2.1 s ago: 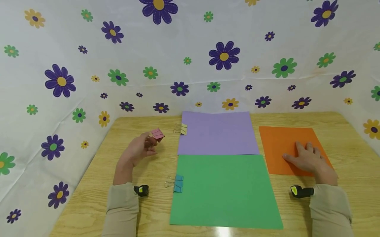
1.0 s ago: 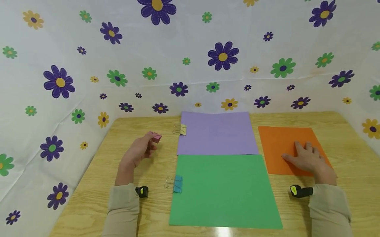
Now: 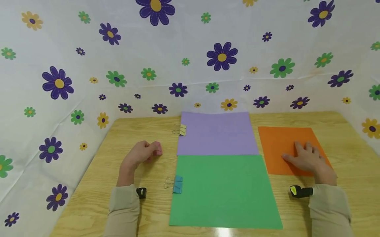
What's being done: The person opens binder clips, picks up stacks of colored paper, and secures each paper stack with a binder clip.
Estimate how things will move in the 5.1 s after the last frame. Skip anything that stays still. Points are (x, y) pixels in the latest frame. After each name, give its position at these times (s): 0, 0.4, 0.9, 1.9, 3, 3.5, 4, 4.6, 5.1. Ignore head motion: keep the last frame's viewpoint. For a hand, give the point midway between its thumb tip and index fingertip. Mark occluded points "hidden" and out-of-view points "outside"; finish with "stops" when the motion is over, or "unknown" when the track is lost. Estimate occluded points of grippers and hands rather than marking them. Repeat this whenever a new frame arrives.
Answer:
pink binder clip: (157, 149) (154, 155) (154, 155) (153, 157) (155, 154) stops

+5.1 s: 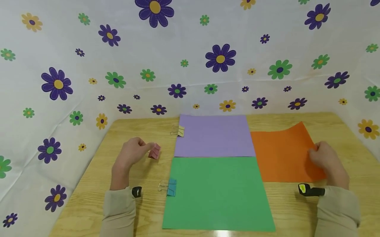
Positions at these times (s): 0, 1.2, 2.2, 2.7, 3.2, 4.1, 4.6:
pink binder clip: (154, 152) (158, 155) (154, 135) (155, 131) (161, 129) (169, 128) (167, 126)
orange paper stack: (287, 155) (287, 147) (296, 122) (286, 117) (275, 120) (273, 115) (271, 115)
left hand: (147, 145) (151, 148) (145, 135) (144, 132) (148, 131) (155, 132) (149, 129)
right hand: (301, 149) (299, 137) (315, 120) (304, 117) (292, 118) (292, 115) (290, 114)

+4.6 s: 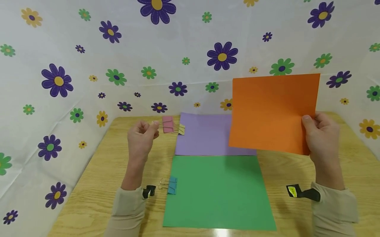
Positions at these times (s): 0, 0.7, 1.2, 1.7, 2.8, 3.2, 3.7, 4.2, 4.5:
pink binder clip: (168, 124) (165, 120) (170, 121) (181, 124) (190, 128) (192, 129) (191, 129) (194, 130) (197, 131)
orange paper stack: (273, 114) (267, 115) (259, 115) (247, 118) (233, 123) (226, 126) (222, 127) (228, 127) (231, 127)
left hand: (150, 127) (146, 127) (150, 127) (160, 130) (168, 133) (170, 133) (171, 131) (171, 132) (175, 133)
right hand: (292, 113) (284, 114) (276, 113) (265, 116) (252, 119) (245, 122) (240, 124) (246, 124) (249, 124)

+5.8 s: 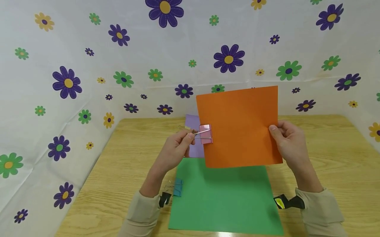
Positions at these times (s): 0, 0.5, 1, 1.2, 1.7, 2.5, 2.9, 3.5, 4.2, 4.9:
pink binder clip: (205, 134) (208, 135) (207, 136) (207, 136) (205, 136) (207, 138) (208, 138) (220, 140) (240, 145) (265, 140)
orange paper stack: (240, 128) (242, 129) (239, 131) (240, 130) (239, 131) (240, 132) (242, 133) (253, 134) (274, 139) (302, 137)
left hand: (188, 138) (189, 138) (189, 139) (189, 139) (188, 138) (189, 140) (190, 141) (200, 145) (219, 148) (243, 142)
right hand: (258, 126) (259, 125) (257, 126) (257, 125) (256, 126) (256, 127) (258, 127) (269, 127) (290, 131) (314, 129)

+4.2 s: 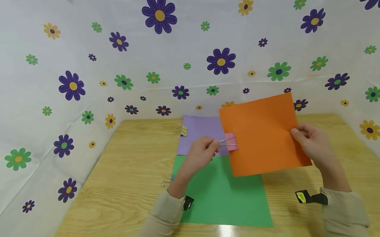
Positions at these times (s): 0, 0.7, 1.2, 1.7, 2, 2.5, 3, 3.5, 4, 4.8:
pink binder clip: (231, 142) (255, 137) (257, 142) (257, 140) (259, 141) (262, 143) (261, 148) (262, 151) (265, 152) (265, 153)
orange paper stack: (264, 136) (289, 133) (290, 138) (290, 137) (291, 139) (294, 141) (292, 145) (291, 148) (293, 150) (293, 154)
left hand: (211, 145) (234, 139) (238, 143) (236, 140) (238, 140) (245, 142) (245, 146) (248, 148) stops
right hand: (279, 128) (302, 126) (303, 131) (304, 132) (304, 134) (306, 135) (303, 137) (301, 139) (302, 139) (304, 145)

